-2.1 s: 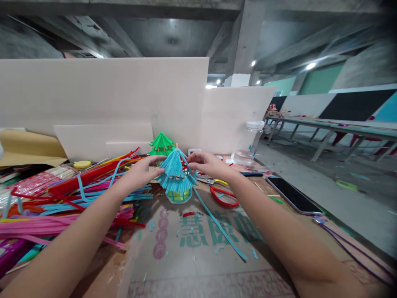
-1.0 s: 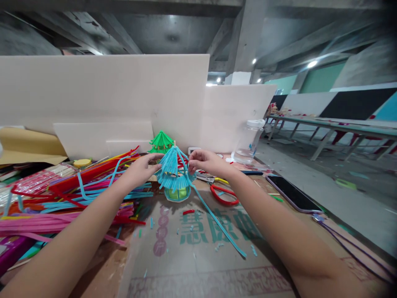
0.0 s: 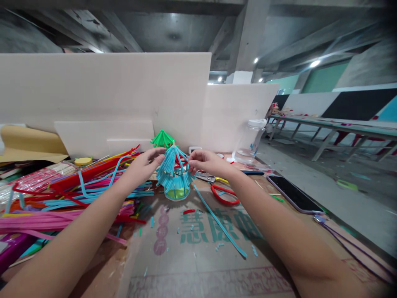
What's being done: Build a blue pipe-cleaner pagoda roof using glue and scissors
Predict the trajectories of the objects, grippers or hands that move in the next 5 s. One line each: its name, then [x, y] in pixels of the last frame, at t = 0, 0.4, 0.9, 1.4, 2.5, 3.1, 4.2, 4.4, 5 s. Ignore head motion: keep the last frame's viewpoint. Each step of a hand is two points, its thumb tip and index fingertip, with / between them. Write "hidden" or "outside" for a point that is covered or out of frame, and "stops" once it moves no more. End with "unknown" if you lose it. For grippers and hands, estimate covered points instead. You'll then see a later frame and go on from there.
left hand: [166, 156]/[166, 150] [170, 164]/[169, 152] [173, 168]/[171, 161] [170, 162]/[168, 169] [179, 174]/[173, 161] [161, 159]/[162, 158] [170, 164]/[169, 160] [167, 163]/[168, 159] [159, 155]/[156, 162]
right hand: [187, 163]/[190, 165] [189, 162]/[191, 161] [191, 159]/[190, 161] [191, 159]/[189, 160] [188, 165]/[178, 153] [190, 160]/[188, 164] [191, 168]/[188, 167] [189, 165]/[190, 164] [201, 149]/[201, 151]

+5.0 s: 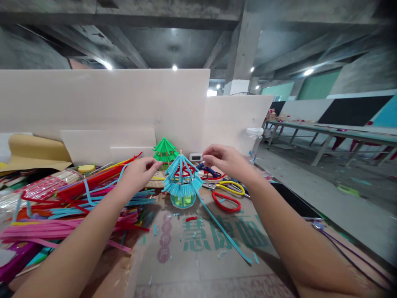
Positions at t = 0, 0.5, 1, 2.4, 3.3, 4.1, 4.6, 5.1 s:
long light-blue pipe cleaner: [221, 228] [221, 228] [221, 228] [229, 228] [223, 199] [215, 222] [226, 207] [226, 216]
left hand: [163, 164]/[160, 170] [173, 176]/[176, 166] [173, 173]/[173, 171] [172, 214]/[172, 212] [201, 157]/[200, 144] [200, 178]/[202, 181] [202, 180]/[197, 182] [197, 174]/[192, 178]
right hand: [202, 158]/[203, 161] [197, 172]/[195, 171] [202, 161]/[203, 163] [208, 210]/[211, 211] [208, 179]/[207, 187] [202, 197]/[201, 204] [210, 191]/[211, 197] [206, 196]/[209, 204]

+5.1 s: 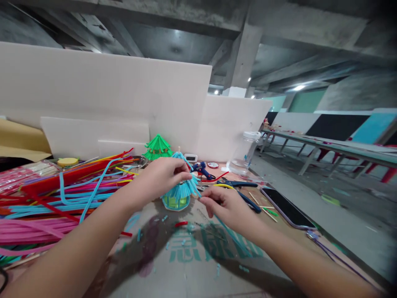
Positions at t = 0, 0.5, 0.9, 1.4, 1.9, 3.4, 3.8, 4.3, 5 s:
blue pipe-cleaner pagoda: [177, 185] [175, 182] [178, 182] [167, 184] stops
long light-blue pipe cleaner: [222, 223] [198, 207] [213, 213] [206, 217] [207, 219] [209, 219] stops
dark blue hot glue gun: [202, 169] [202, 169] [202, 169] [202, 169] [197, 168] [245, 135] [213, 148] [201, 157] [201, 157]
left hand: [191, 174]/[186, 178] [177, 153]/[174, 152] [184, 162]/[179, 151] [173, 158]/[173, 151] [170, 158]/[172, 154] [170, 163]/[170, 156] stops
right hand: [200, 199]/[203, 208] [186, 178]/[189, 186] [198, 182]/[205, 192] [215, 176]/[216, 177] [200, 178]/[201, 171] [230, 141]/[230, 145] [204, 159]/[205, 161] [194, 168]/[199, 167] [193, 168]/[199, 165]

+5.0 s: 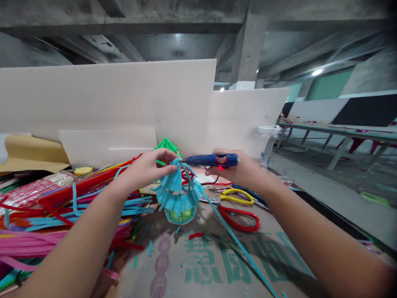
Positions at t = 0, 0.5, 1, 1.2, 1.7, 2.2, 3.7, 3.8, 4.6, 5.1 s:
dark blue hot glue gun: [213, 161] [214, 160] [214, 161] [214, 161] [213, 164] [211, 166] [215, 165] [214, 165] [211, 173] [211, 174]
right hand: [204, 172]/[210, 169] [203, 171]/[213, 169] [204, 173]/[213, 171] [203, 173]/[212, 171] [205, 176]/[213, 173] [206, 179]/[210, 175] [208, 179]/[212, 174] [208, 180]/[211, 174] [206, 190]/[208, 178] [207, 192]/[209, 180]

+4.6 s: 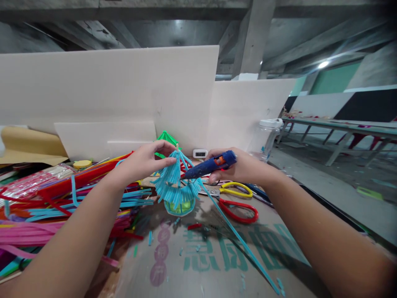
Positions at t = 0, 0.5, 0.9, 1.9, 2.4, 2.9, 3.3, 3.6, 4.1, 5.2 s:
dark blue hot glue gun: [211, 166] [211, 166] [212, 162] [214, 162] [214, 162] [212, 164] [213, 161] [213, 158] [213, 158] [211, 168]
right hand: [206, 182]/[208, 171] [207, 184]/[209, 173] [206, 178]/[211, 169] [209, 179]/[212, 170] [208, 177]/[209, 164] [206, 179]/[209, 165] [205, 175]/[210, 164] [205, 172]/[211, 162] [208, 173]/[211, 164] [206, 185]/[208, 173]

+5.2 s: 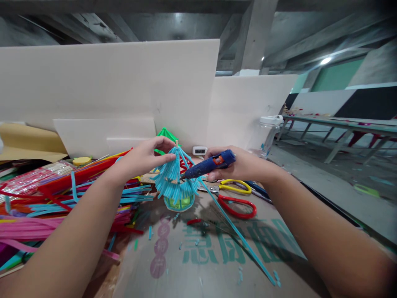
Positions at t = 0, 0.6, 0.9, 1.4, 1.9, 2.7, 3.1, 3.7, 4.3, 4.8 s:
long light-blue pipe cleaner: [225, 214] [224, 215] [224, 215] [225, 215] [225, 215] [225, 213] [225, 212] [225, 216] [232, 201] [230, 213]
dark blue hot glue gun: [210, 164] [211, 160] [211, 156] [212, 153] [213, 149] [221, 136] [208, 154] [212, 160] stops
left hand: [177, 155]/[176, 148] [178, 156]/[176, 149] [177, 155]/[176, 149] [177, 155]/[176, 149] [177, 156]/[177, 149] [179, 155]/[177, 149] [179, 155]/[178, 149] [178, 156]/[177, 149] [177, 153]/[176, 146] [182, 144]/[176, 151]
right hand: [206, 181]/[207, 169] [205, 176]/[212, 166] [204, 171]/[211, 163] [205, 167]/[211, 160] [205, 162]/[211, 155] [212, 145]/[216, 143] [207, 162]/[208, 160] [223, 155]/[224, 158] [212, 169]/[212, 178] [188, 163]/[186, 169]

